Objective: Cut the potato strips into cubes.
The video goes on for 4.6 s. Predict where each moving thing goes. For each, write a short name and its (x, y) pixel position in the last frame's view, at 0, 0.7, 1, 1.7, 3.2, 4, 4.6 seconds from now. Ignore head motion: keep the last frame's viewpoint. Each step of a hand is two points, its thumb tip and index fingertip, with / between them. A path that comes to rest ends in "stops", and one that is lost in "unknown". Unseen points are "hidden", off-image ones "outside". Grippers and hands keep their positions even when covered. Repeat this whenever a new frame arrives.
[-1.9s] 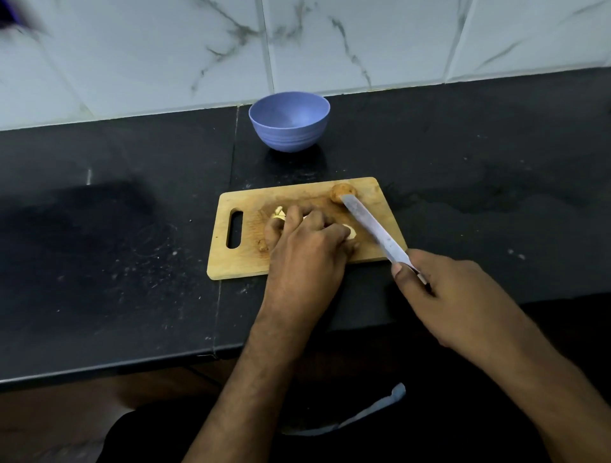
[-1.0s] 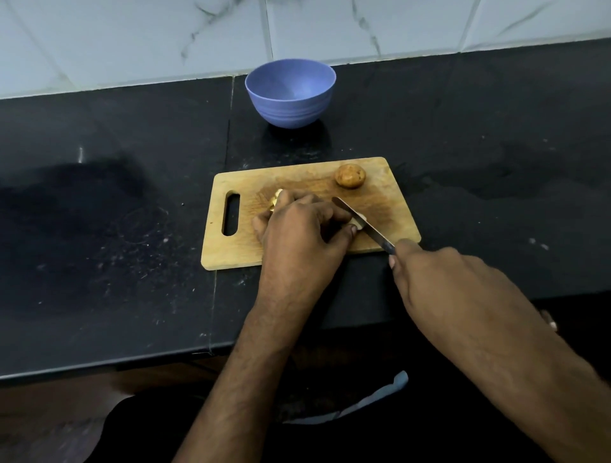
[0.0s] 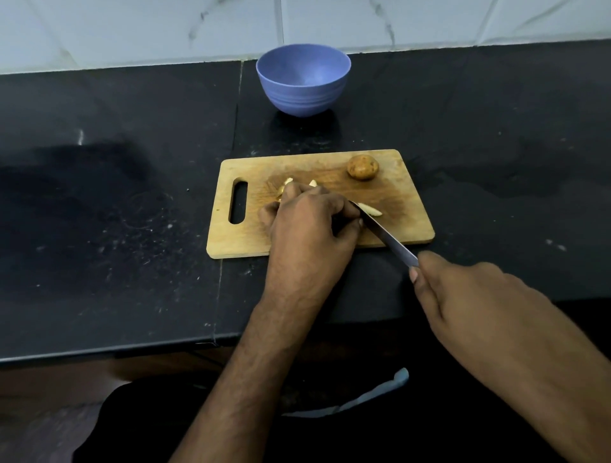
steel kitchen knife: (397, 246) (396, 221) (397, 222) (396, 222) (369, 242) (415, 216) (411, 253)
left hand: (359, 213)/(360, 214) (365, 217)/(348, 200) (358, 218)/(351, 198) (361, 210)/(339, 211) (325, 213)/(321, 210) (372, 221)/(353, 219) (348, 215)/(338, 221)
right hand: (408, 260)/(424, 281) (407, 241)/(434, 276) (408, 242)/(434, 276) (407, 245)/(432, 278) (380, 253)/(387, 271) (421, 239)/(438, 276) (428, 270)/(442, 292)

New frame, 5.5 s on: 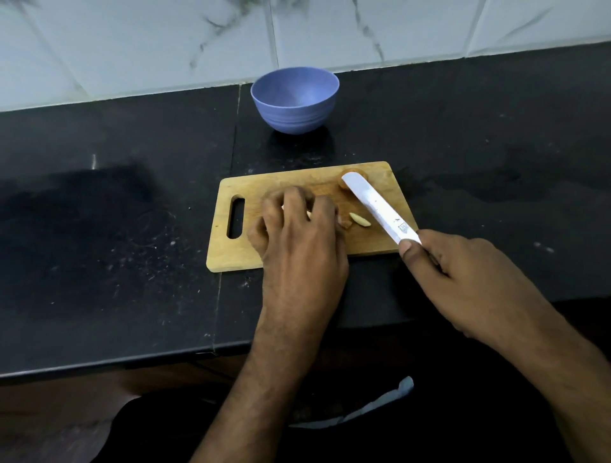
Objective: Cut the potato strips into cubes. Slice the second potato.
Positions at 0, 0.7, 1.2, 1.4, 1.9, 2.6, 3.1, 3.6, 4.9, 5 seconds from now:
steel kitchen knife: (392, 221) (400, 220) (396, 239) (396, 252) (401, 256) (392, 228) (390, 226) (379, 225) (371, 200) (370, 199)
bunch of pale potato cubes: (280, 209) (280, 209) (280, 209) (280, 209) (280, 209) hidden hidden (296, 195) (298, 161) (303, 160)
pale potato strips: (359, 220) (362, 222) (356, 218) (354, 218) (350, 219) (344, 220) hidden hidden hidden hidden
left hand: (334, 218)/(326, 216) (356, 217)/(354, 195) (350, 210)/(346, 205) (340, 213)/(348, 206) (335, 226)/(349, 211) (335, 223)/(334, 214) (330, 216)/(331, 210) (309, 225)/(272, 187) (322, 189)/(304, 180) (335, 193)/(314, 181)
right hand: (401, 240)/(422, 275) (407, 240)/(425, 275) (402, 256)/(430, 286) (406, 268)/(430, 297) (416, 269)/(424, 290) (400, 242)/(427, 276) (399, 244)/(428, 272) (382, 245)/(385, 244) (374, 216)/(380, 239) (374, 217)/(378, 237)

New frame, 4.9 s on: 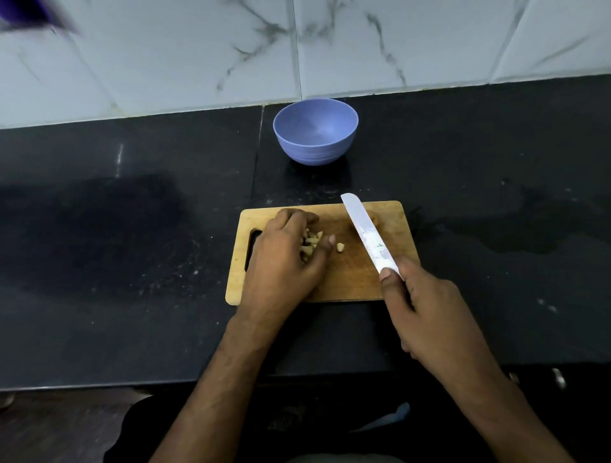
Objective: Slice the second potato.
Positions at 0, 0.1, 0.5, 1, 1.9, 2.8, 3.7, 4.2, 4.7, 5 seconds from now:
steel kitchen knife: (379, 253) (378, 252) (379, 253) (414, 246) (429, 279) (424, 300) (426, 297) (400, 271) (428, 303) (423, 298)
small brown potato: (370, 221) (370, 221) (370, 221) (370, 221) (381, 257) (380, 260) (380, 260) (380, 259) (381, 266) (379, 266)
bunch of pale potato cubes: (311, 242) (315, 245) (314, 242) (304, 254) stops
left hand: (334, 235)/(318, 222) (346, 241)/(327, 224) (331, 236)/(321, 232) (374, 231)/(361, 196) (392, 268)/(381, 247) (387, 272)/(379, 259) (387, 269)/(387, 249) (385, 270)/(380, 257) (381, 270)/(376, 260) (377, 271)/(378, 257)
right hand: (381, 270)/(386, 291) (381, 270)/(384, 288) (381, 270)/(383, 285) (412, 262)/(409, 288) (433, 313)/(423, 273) (435, 328)/(450, 341) (445, 331)/(451, 345) (406, 290)/(416, 306) (448, 334)/(451, 352) (436, 327)/(443, 345)

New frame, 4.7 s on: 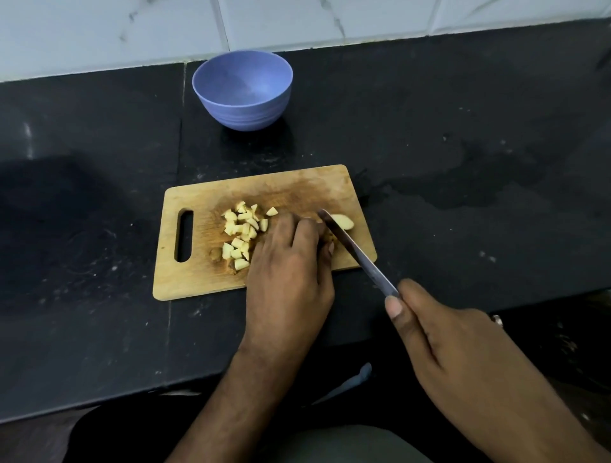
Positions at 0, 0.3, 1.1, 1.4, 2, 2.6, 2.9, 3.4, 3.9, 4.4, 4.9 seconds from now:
steel kitchen knife: (374, 272) (369, 267) (368, 271) (370, 279) (348, 263) (358, 288) (377, 304) (370, 288) (355, 271) (365, 259) (353, 279)
small brown potato: (327, 237) (326, 236) (324, 234) (322, 237) (321, 236) (315, 232) (313, 233) (313, 233) (310, 233) hidden hidden
left hand: (327, 241)/(321, 230) (324, 243)/(323, 228) (322, 244)/(319, 232) (316, 244)/(317, 237) (306, 249)/(315, 238) (307, 237)/(306, 219) (315, 246)/(304, 230) (325, 242)/(308, 220) (318, 242)/(303, 215) (335, 248)/(302, 204) (313, 260)/(299, 231)
right hand: (395, 303)/(399, 320) (382, 297)/(392, 313) (385, 304)/(389, 324) (396, 316)/(405, 328) (358, 288)/(369, 303) (368, 315)/(385, 332) (399, 336)/(410, 346) (388, 314)/(400, 340) (367, 295)/(382, 312) (379, 287)/(390, 312) (366, 312)/(377, 331)

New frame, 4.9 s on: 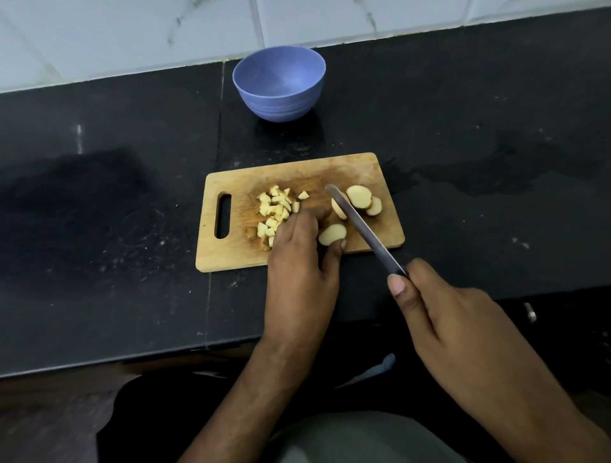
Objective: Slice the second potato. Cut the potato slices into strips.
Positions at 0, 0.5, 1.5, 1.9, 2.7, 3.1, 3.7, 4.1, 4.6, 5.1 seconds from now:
steel kitchen knife: (382, 251) (378, 252) (378, 261) (378, 261) (372, 271) (371, 267) (380, 257) (366, 274) (345, 248) (376, 258)
left hand: (342, 239)/(330, 211) (338, 246)/(336, 213) (347, 235)/(331, 202) (329, 228)/(328, 212) (332, 233)/(327, 218) (330, 235)/(329, 219) (326, 235)/(325, 223) (324, 237)/(326, 232) (325, 236)/(326, 227) (347, 241)/(326, 202)
right hand: (394, 280)/(404, 302) (387, 269)/(400, 291) (388, 288)/(399, 305) (386, 288)/(398, 307) (381, 293)/(389, 314) (380, 293)/(396, 311) (390, 286)/(400, 310) (377, 300)/(395, 314) (349, 270)/(366, 284) (371, 269)/(384, 271)

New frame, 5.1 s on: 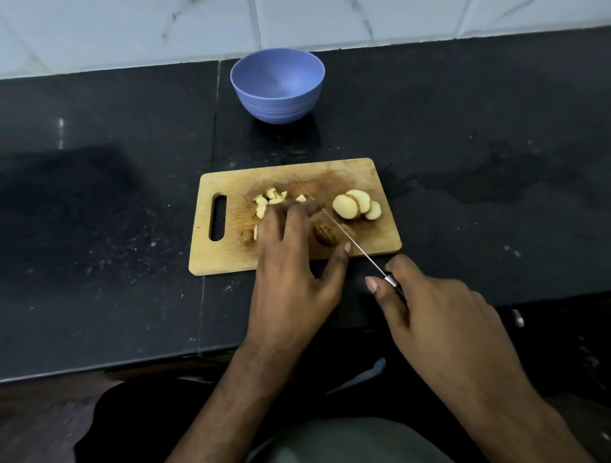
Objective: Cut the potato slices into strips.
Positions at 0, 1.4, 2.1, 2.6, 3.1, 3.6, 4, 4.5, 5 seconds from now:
steel kitchen knife: (375, 264) (359, 277) (366, 266) (371, 280) (373, 283) (361, 246) (381, 239) stops
left hand: (346, 246)/(326, 206) (317, 243)/(304, 216) (318, 246)/(315, 218) (314, 238)/(317, 224) (308, 244)/(311, 228) (308, 237)/(305, 231) (323, 227)/(318, 219) (337, 225)/(332, 207) (316, 231)/(318, 230)
right hand: (372, 276)/(382, 277) (371, 299)/(383, 325) (377, 288)/(389, 303) (380, 301)/(395, 317) (382, 306)/(398, 315) (370, 272)/(377, 288) (386, 269)/(398, 291) (390, 265)/(401, 288) (387, 271)/(402, 293)

